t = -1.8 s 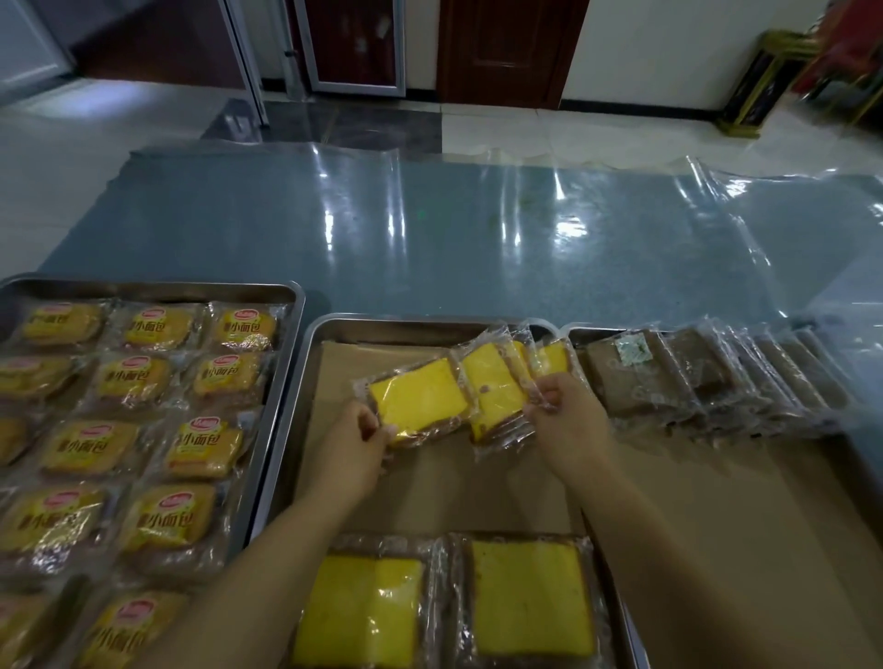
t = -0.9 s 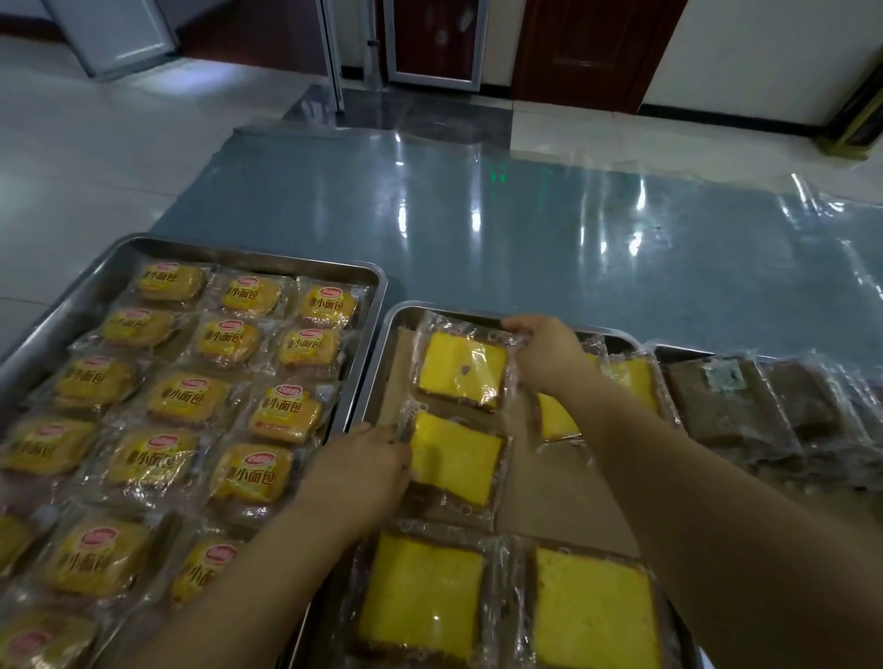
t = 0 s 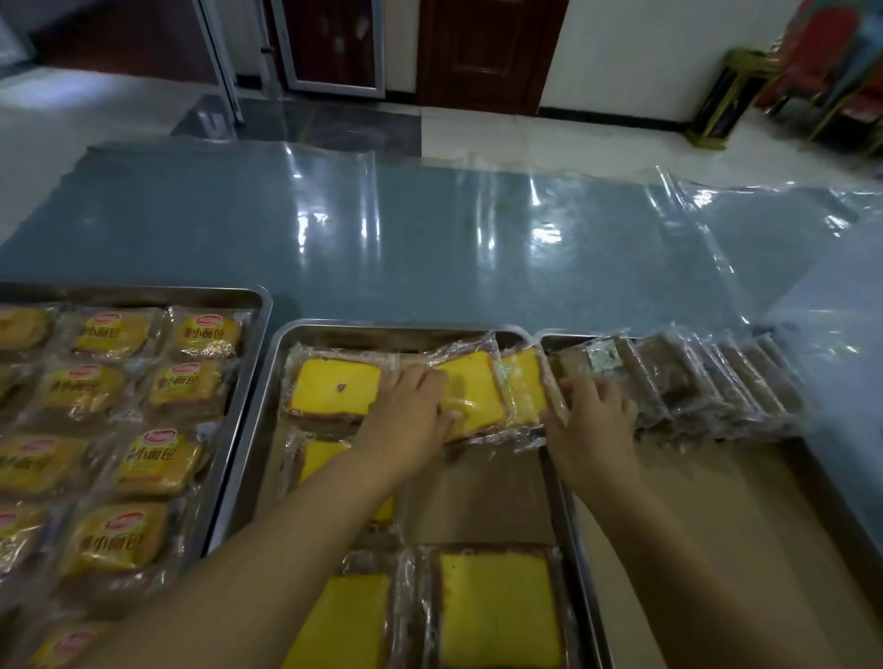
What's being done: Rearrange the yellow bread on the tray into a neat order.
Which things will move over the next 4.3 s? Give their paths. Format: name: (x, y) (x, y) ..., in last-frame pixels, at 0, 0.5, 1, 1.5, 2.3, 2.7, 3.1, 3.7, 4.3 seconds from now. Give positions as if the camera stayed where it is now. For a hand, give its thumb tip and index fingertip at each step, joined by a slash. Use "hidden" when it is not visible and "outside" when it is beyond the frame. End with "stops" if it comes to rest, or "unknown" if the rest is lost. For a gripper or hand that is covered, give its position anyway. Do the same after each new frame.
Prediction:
wrapped yellow bread slice: (331, 476) (331, 476) (331, 476) (341, 494) (332, 496) (337, 498) (335, 500) (337, 495) (333, 470)
wrapped yellow bread slice: (466, 395) (475, 424) (481, 467) (466, 467) (480, 452) (480, 500) (479, 502) (476, 497) (475, 468)
wrapped yellow bread slice: (524, 386) (515, 380) (478, 364) (469, 375) stops
left hand: (458, 404)/(447, 365) (474, 429)/(466, 379) (461, 480)/(447, 436) (401, 463)/(399, 440) (356, 485)/(346, 434) (359, 466)/(341, 419) (375, 434)/(362, 385) (357, 468)/(350, 427) (363, 528)/(359, 474)
right hand: (548, 410)/(563, 380) (552, 399)/(540, 384) (529, 373)/(515, 368) (481, 417)/(488, 394) (491, 486)/(462, 423) (450, 465)/(440, 414) (430, 426)/(440, 378) (452, 451)/(460, 407) (455, 508)/(461, 464)

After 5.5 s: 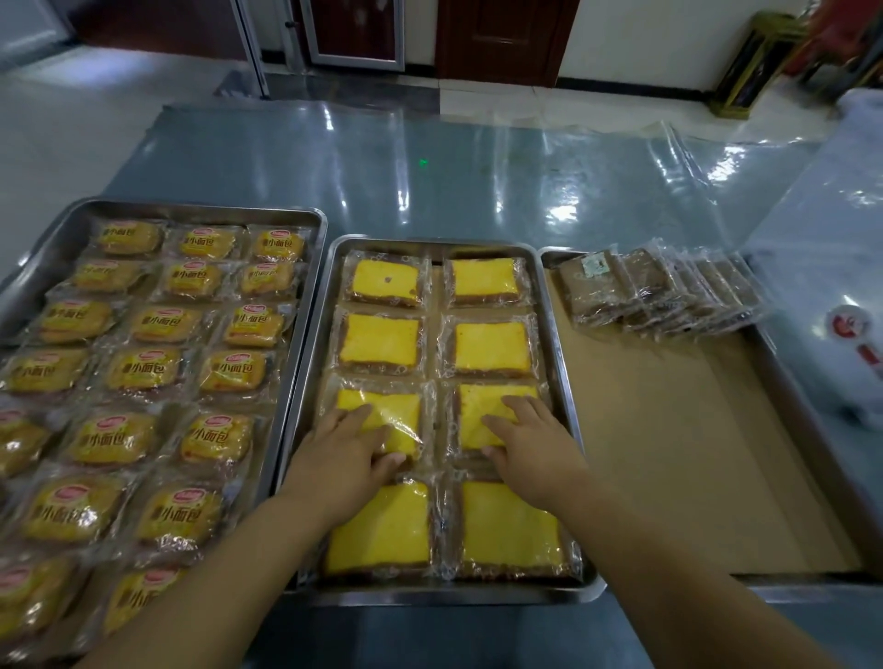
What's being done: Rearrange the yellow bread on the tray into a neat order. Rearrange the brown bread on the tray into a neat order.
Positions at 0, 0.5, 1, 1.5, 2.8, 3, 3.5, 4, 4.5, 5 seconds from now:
wrapped yellow bread slice: (379, 526) (375, 517) (363, 513) (354, 519) stops
wrapped brown bread slice: (593, 284) (593, 284) (593, 284) (593, 284) (561, 291) (563, 294) (572, 370) (586, 458) (571, 455) (555, 512)
wrapped brown bread slice: (644, 274) (644, 274) (644, 274) (644, 274) (613, 284) (613, 285) (666, 344) (707, 461) (664, 465) (671, 514)
left hand: (401, 449)/(395, 420) (423, 540)/(400, 476) (399, 549)/(384, 482) (469, 481)/(463, 461) (605, 322)/(594, 278) (596, 306)/(596, 273) (600, 342)/(605, 321) (629, 455)/(605, 415) (684, 481)/(674, 457) (708, 531)/(685, 513)
right hand: (485, 440)/(482, 408) (494, 517)/(489, 468) (494, 530)/(487, 474) (592, 476)/(589, 458) (657, 282)/(663, 278) (665, 280)/(670, 281) (749, 295)/(758, 292) (746, 418)/(711, 398) (774, 495)/(746, 456) (791, 522)/(762, 486)

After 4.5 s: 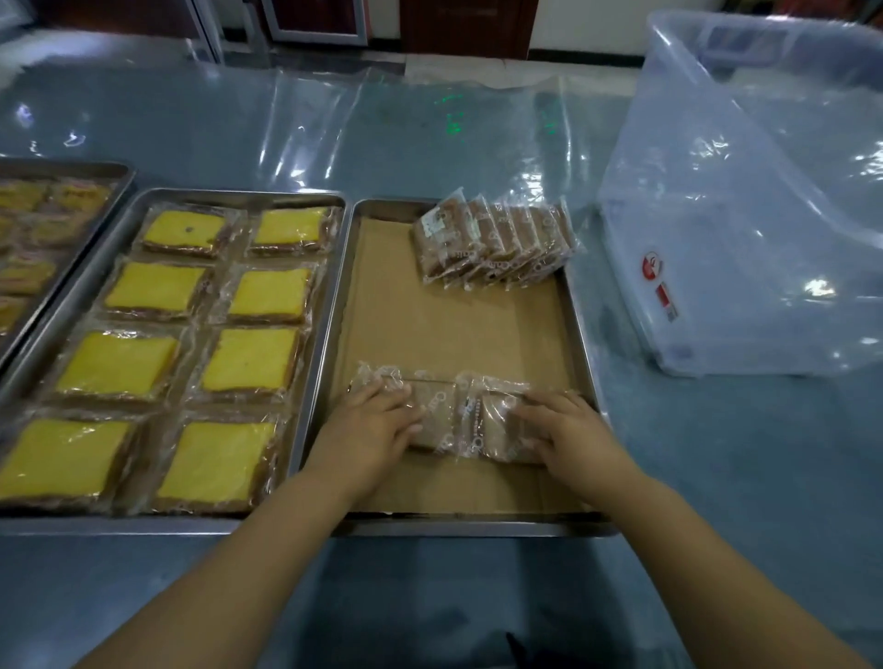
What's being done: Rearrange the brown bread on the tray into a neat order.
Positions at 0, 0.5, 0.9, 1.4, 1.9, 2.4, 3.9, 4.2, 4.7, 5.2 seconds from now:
wrapped brown bread slice: (414, 414) (397, 472) (387, 500) (387, 500) (387, 500) (387, 500) (387, 500) (387, 500) hidden hidden
wrapped brown bread slice: (510, 423) (519, 473) (533, 492) stops
wrapped brown bread slice: (444, 239) (444, 239) (444, 239) (446, 230) (439, 252) (407, 350) (403, 379) (404, 388) stops
wrapped brown bread slice: (481, 234) (481, 234) (481, 234) (479, 235) (476, 262) (520, 319) (516, 375) (517, 383) stops
wrapped brown bread slice: (505, 237) (505, 237) (505, 237) (505, 237) (505, 237) (505, 237) (505, 237) (477, 234) (471, 242) (429, 265)
wrapped brown bread slice: (526, 237) (526, 237) (526, 237) (526, 237) (526, 237) (526, 237) (526, 237) (526, 237) (509, 240) (496, 245)
left hand: (418, 421)/(426, 399) (415, 468)/(409, 452) (432, 337)/(423, 328) (465, 260)/(478, 234) (430, 269)/(436, 236) (373, 302)/(385, 296) (436, 319)/(427, 302) (472, 272)/(470, 249) (473, 280)/(484, 230) (406, 247)/(404, 222)
right hand: (523, 437)/(506, 399) (525, 462)/(510, 428) (498, 306)/(504, 287) (495, 243)/(497, 248) (510, 257)/(504, 257) (568, 299)/(556, 287) (516, 302)/(518, 287) (530, 245)/(538, 230) (531, 251)/(534, 251) (540, 240)/(527, 239)

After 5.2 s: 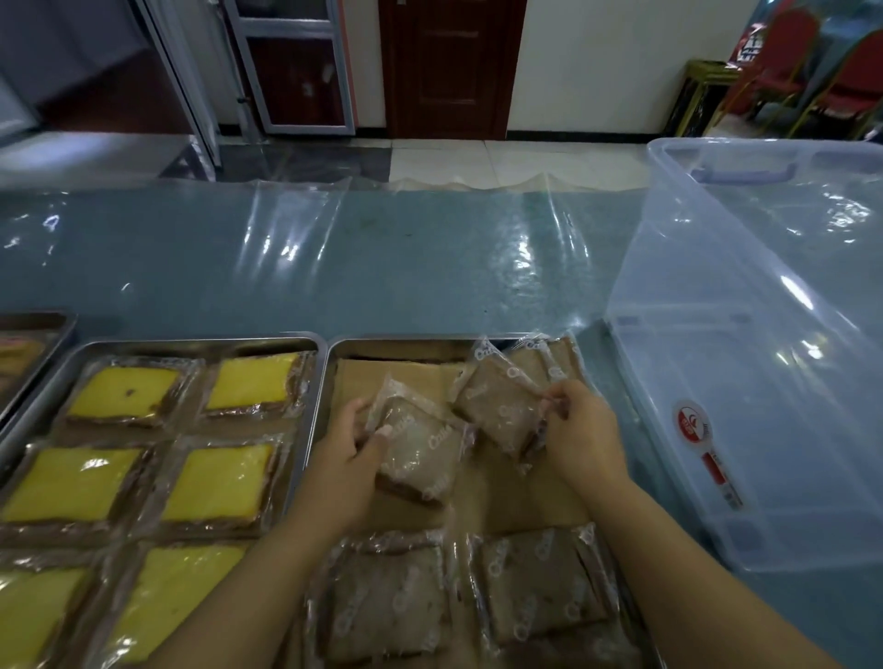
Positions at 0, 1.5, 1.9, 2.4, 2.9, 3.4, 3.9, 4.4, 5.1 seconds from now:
wrapped brown bread slice: (418, 446) (386, 482) (386, 482) (386, 482) (388, 480) (388, 480) (393, 485) (390, 476) (388, 480)
wrapped brown bread slice: (499, 401) (381, 393) (381, 393) (381, 393) (385, 394) (388, 388) stops
wrapped brown bread slice: (533, 368) (523, 392) (517, 420) (520, 491) (518, 491) (518, 491) (517, 485) (513, 463) (518, 477)
wrapped brown bread slice: (563, 360) (563, 360) (549, 373) (521, 349) (503, 404) (503, 383) stops
left hand: (389, 425)/(385, 392) (496, 389)/(490, 351) (509, 400)/(489, 355) (508, 463)/(466, 463) (424, 434)/(407, 408) (424, 428)/(410, 397) (409, 492)/(410, 454) (406, 488)/(405, 448) (417, 626)/(410, 564)
right hand: (553, 400)/(538, 402) (583, 401)/(598, 385) (578, 396)/(580, 396) (577, 365)/(561, 359) (496, 440)/(486, 413) (474, 418)/(472, 387) (504, 499)/(500, 474) (499, 483)/(498, 457) (517, 608)/(513, 556)

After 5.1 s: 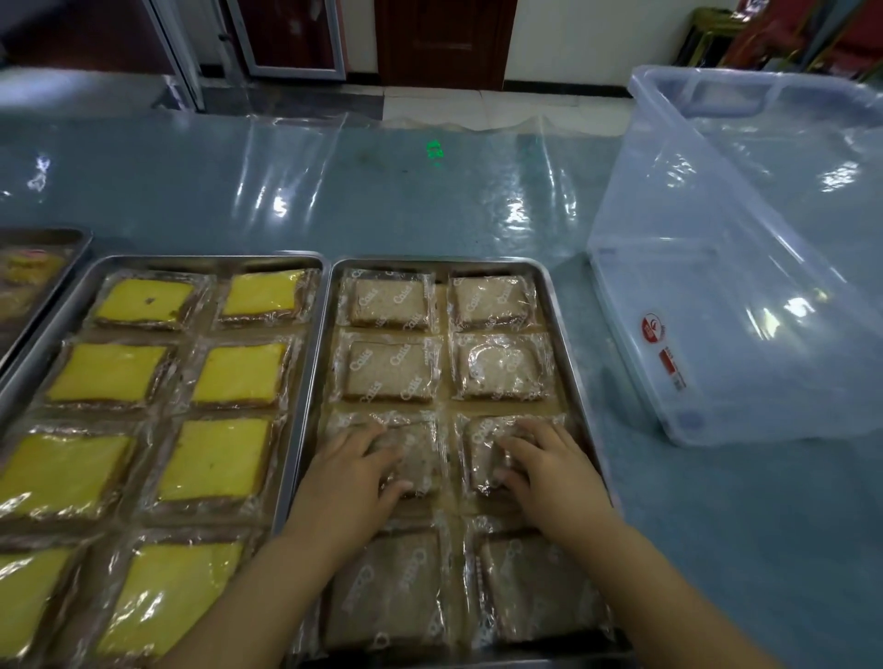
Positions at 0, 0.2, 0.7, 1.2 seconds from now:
wrapped brown bread slice: (385, 588) (385, 588) (383, 544) (384, 536)
wrapped brown bread slice: (541, 584) (541, 584) (521, 541) (517, 534)
left hand: (415, 473)/(408, 433) (413, 467)/(406, 426) (428, 587)/(414, 531) (429, 609)/(417, 532)
right hand: (497, 465)/(495, 430) (495, 456)/(492, 424) (520, 584)/(517, 533) (507, 586)/(507, 526)

